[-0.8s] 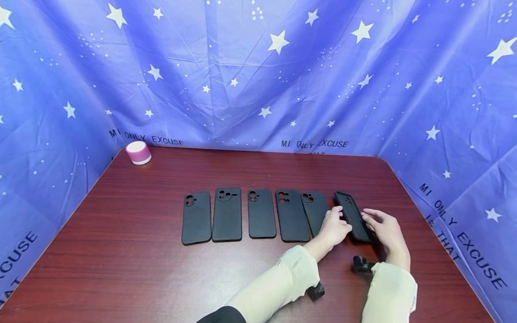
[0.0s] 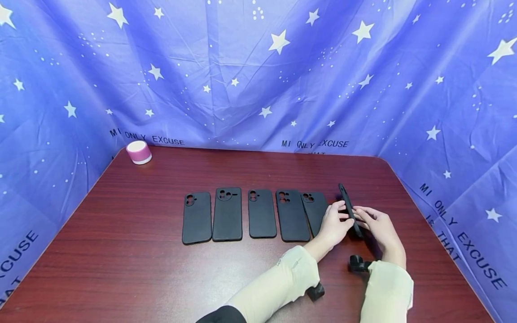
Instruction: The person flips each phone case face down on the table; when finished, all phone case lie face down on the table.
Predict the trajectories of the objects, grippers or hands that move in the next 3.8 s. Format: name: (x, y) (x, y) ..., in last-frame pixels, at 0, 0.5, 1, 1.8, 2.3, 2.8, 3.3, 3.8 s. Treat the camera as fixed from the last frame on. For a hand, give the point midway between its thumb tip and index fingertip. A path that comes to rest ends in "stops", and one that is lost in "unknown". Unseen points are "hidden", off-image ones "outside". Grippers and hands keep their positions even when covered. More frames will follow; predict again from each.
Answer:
black phone case: (351, 211) (355, 210) (356, 209) (350, 212) (349, 213) (345, 213) (339, 213) (335, 212)
left hand: (354, 211) (361, 214) (362, 218) (360, 221) (355, 219) (351, 218) (344, 213) (314, 197)
right hand: (361, 209) (365, 208) (368, 207) (369, 212) (366, 215) (361, 214) (355, 215) (351, 214)

